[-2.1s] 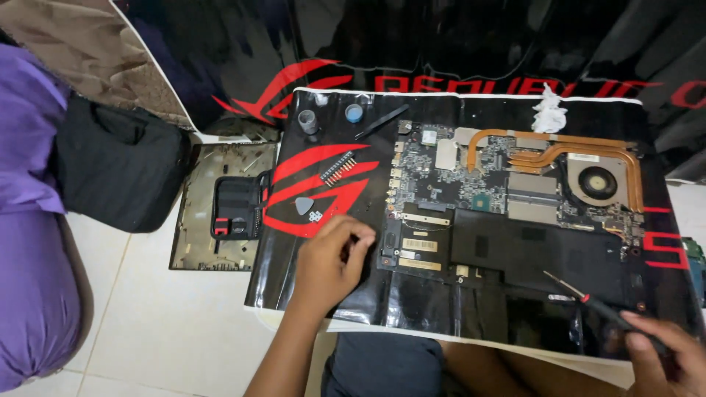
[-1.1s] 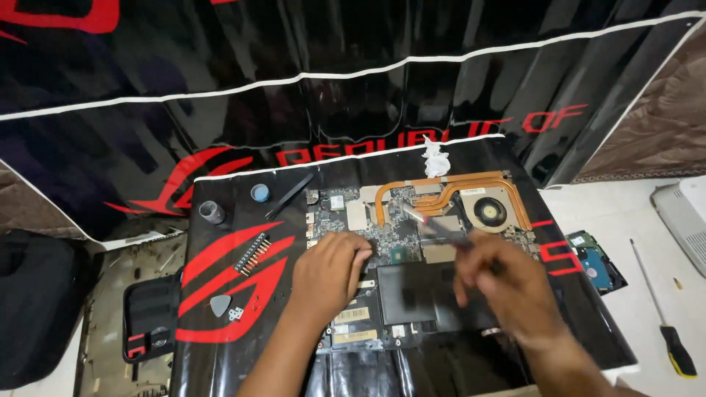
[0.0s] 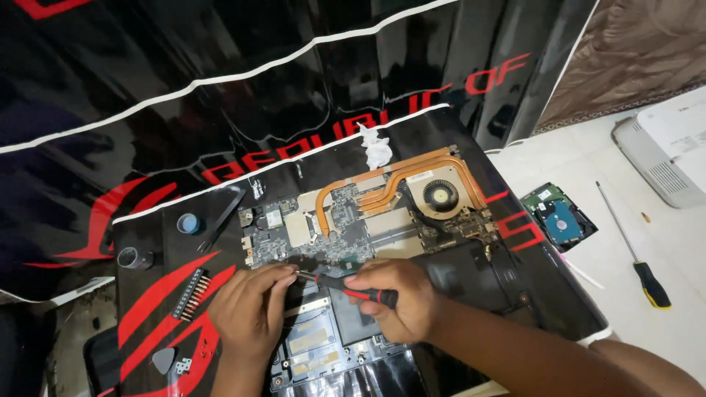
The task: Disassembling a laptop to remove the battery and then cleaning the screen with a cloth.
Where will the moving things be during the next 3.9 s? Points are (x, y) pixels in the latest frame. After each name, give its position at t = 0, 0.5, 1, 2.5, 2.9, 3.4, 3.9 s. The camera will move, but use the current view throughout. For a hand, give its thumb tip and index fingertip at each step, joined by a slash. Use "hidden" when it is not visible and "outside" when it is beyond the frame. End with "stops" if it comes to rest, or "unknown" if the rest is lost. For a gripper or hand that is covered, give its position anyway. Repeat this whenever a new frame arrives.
small black and red screwdriver: (347, 287) (348, 282) (345, 275) (331, 250) (338, 226) (310, 218) (388, 170)
left hand: (290, 272)/(283, 271) (289, 272)/(281, 271) (290, 272)/(283, 270) (295, 283)/(290, 272) (238, 271)/(245, 250) (212, 272)/(236, 251) (236, 261)/(240, 256)
right hand: (357, 306)/(355, 282) (364, 296)/(359, 274) (359, 291)/(355, 268) (335, 253)/(345, 206) (343, 226)/(354, 176) (319, 220)/(313, 165) (391, 176)/(411, 122)

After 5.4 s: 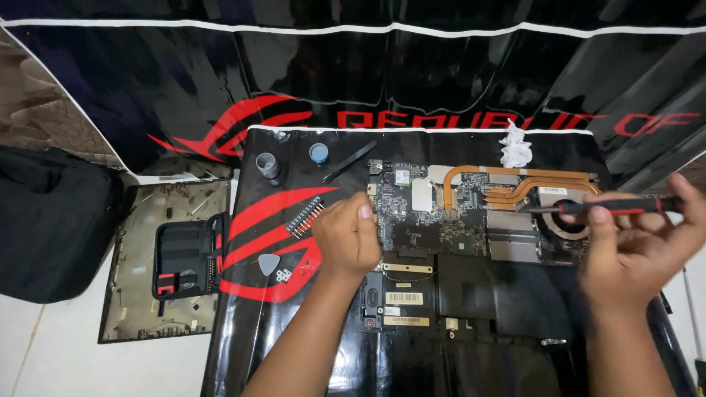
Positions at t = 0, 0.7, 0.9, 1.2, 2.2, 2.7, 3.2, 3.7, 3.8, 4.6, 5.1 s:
small black and red screwdriver: (599, 207) outside (702, 289) (693, 283) (553, 172) (463, 144) (438, 143) (438, 141) (437, 139) (428, 150) (423, 150)
left hand: (367, 210)/(371, 219) (391, 210)/(384, 221) (394, 212)/(388, 219) (392, 213)/(390, 223) (395, 216)/(389, 237) (390, 212)/(381, 238) (386, 210)/(376, 238) (386, 209)/(377, 238) (387, 210)/(378, 238) (403, 207)/(404, 206) (400, 205)/(398, 203)
right hand: (605, 211)/(678, 185) outside (700, 293)/outside (691, 290)/outside (552, 176)/(627, 136) (463, 145)/(492, 102) (442, 145)/(446, 103) (442, 140)/(444, 117) (443, 140)/(444, 120) (435, 148)/(443, 129) (427, 147)/(428, 132)

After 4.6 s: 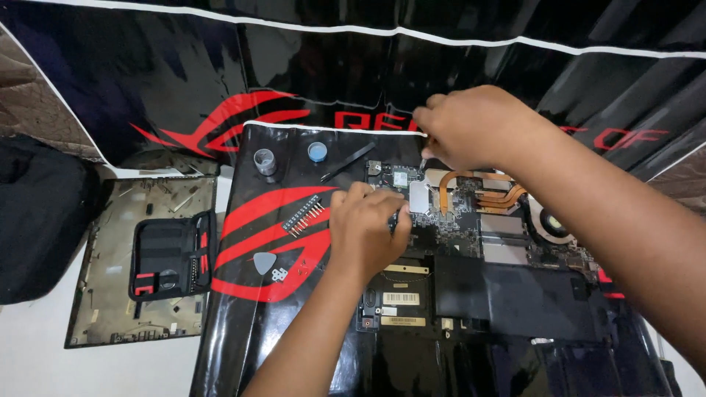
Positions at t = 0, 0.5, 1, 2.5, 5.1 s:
small black and red screwdriver: (427, 150) (422, 150) (483, 179) (542, 367) hidden
left hand: (407, 204)/(405, 204) (404, 202)/(400, 200) (404, 201)/(394, 196) (483, 340)/(460, 281) unknown
right hand: (434, 149)/(441, 130) (427, 147)/(428, 132) (511, 189)/(521, 181) (546, 388)/(546, 360) (409, 221)/(404, 205)

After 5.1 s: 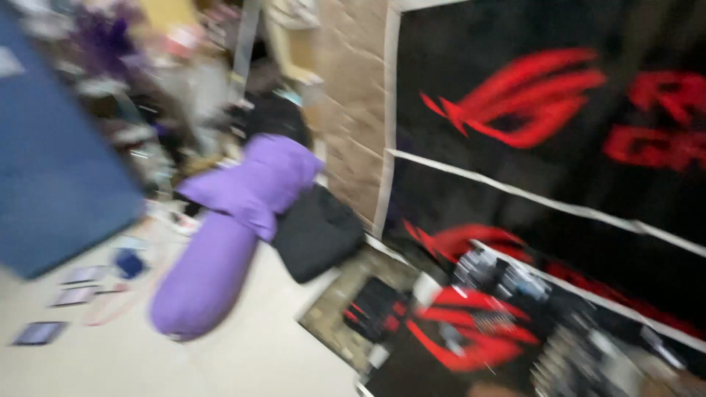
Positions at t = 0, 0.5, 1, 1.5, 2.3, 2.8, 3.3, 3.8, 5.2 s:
right hand: outside/(627, 375) outside outside outside outside outside outside outside outside

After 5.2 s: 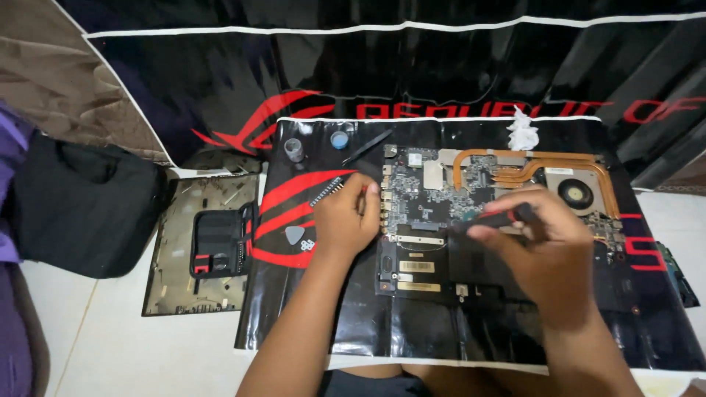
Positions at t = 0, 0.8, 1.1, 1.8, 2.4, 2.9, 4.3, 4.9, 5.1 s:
small black and red screwdriver: (493, 221) (599, 289) (596, 287) (592, 287) (596, 291) (595, 291) (424, 233) (415, 236) (419, 226)
left hand: (371, 187)/(372, 193) (389, 226)/(395, 184) (396, 228)/(384, 176) (407, 247)/(409, 246) (412, 249)/(413, 242) (404, 240)/(404, 237) (392, 241)/(392, 236) (391, 248)/(386, 239) (391, 251)/(385, 244)
right hand: (475, 234)/(492, 213) (615, 294)/(658, 274) (615, 293)/(654, 268) (611, 291)/(648, 267) (613, 294)/(650, 270) (612, 294)/(650, 270) (430, 251)/(418, 256) (419, 238)/(418, 252) (410, 237)/(419, 244)

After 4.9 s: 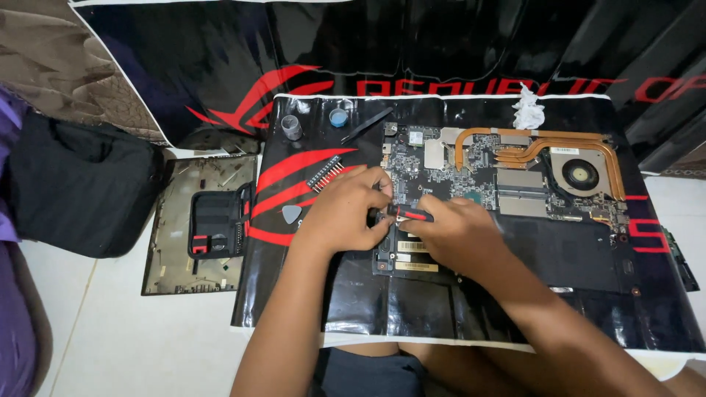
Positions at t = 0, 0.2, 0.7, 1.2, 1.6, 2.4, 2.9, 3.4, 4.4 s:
small black and red screwdriver: (413, 214) (416, 204) (411, 206) (408, 204) (408, 198) (418, 203) (408, 203) (587, 193) (701, 212)
left hand: (387, 226)/(383, 217) (387, 229)/(382, 222) (389, 226)/(384, 222) (386, 228)/(385, 222) (387, 225)/(383, 220) (387, 222)/(382, 220) (387, 223)/(386, 216) (404, 220)/(401, 208) (567, 311)/(564, 279)
right hand: (417, 216)/(415, 230) (408, 214)/(416, 222) (409, 216)/(419, 223) (409, 217)/(414, 221) (407, 214)/(413, 223) (410, 217)/(419, 223) (405, 214)/(414, 217) (597, 206)/(590, 161) (671, 227)/outside

